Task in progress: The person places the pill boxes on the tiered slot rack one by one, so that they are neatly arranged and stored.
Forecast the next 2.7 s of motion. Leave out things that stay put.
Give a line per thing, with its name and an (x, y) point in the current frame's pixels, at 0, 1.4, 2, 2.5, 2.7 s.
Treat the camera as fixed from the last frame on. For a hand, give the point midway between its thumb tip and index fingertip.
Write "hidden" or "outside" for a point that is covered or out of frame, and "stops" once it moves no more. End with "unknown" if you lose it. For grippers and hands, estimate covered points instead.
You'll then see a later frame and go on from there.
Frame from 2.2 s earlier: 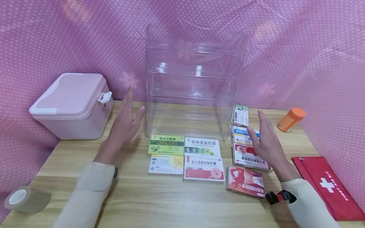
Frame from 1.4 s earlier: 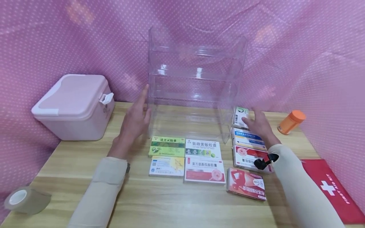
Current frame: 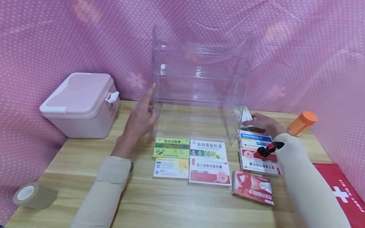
green and white pill box with circular logo: (245, 117) (263, 97) (274, 75) (286, 49) (281, 39)
right hand: (244, 122) (267, 103) (284, 84) (297, 63) (294, 53)

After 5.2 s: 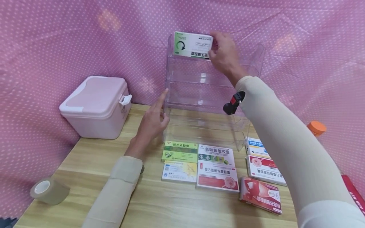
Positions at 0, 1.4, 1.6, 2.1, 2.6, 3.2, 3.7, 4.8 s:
blue and white pill box: (257, 147) (257, 147) (257, 147) (257, 147) (267, 148) (268, 150) (269, 150) (272, 144)
right hand: (208, 44) (267, 118) (264, 135) (269, 145) (270, 146) (272, 146) (276, 143) (281, 138)

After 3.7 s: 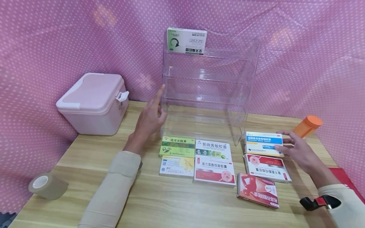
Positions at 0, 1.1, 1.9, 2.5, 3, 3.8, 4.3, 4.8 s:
blue and white pill box: (264, 144) (267, 138) (276, 132) (281, 122) (273, 111) (255, 79) (252, 59) (251, 41)
right hand: (272, 138) (277, 133) (285, 129) (288, 120) (282, 109) (267, 78) (264, 59) (264, 41)

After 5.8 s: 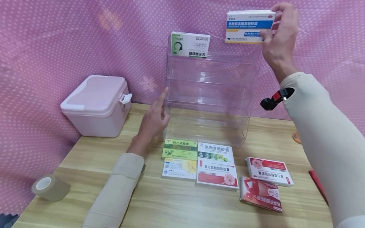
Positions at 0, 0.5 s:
blue and white pill box: (250, 27) (241, 34)
right hand: (263, 22) (252, 27)

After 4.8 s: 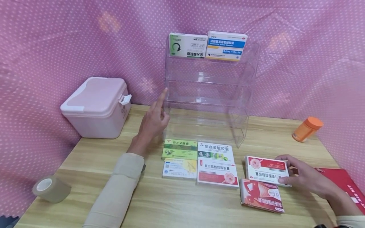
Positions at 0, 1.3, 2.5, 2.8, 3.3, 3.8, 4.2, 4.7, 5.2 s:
red and white pill box: (268, 171) (264, 158) (238, 138) (234, 124) (226, 99) (221, 76) (221, 58) (215, 61) (201, 69)
right hand: (274, 170) (273, 155) (248, 135) (244, 122) (237, 101) (233, 78) (233, 61) (227, 58) (213, 66)

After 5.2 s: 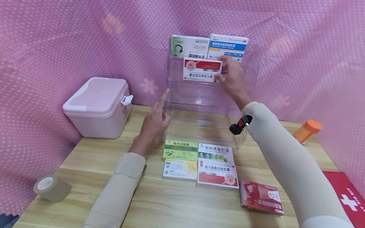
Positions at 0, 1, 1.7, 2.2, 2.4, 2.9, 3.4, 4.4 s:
red and white pill box: (202, 70) (192, 70) stops
red pill box: (261, 198) (261, 198) (261, 198) (261, 198) (261, 198) (262, 197) (262, 196) (263, 185)
right hand: (214, 67) (211, 68) (231, 117) (255, 175) (262, 184) (265, 193) (269, 195) (270, 178)

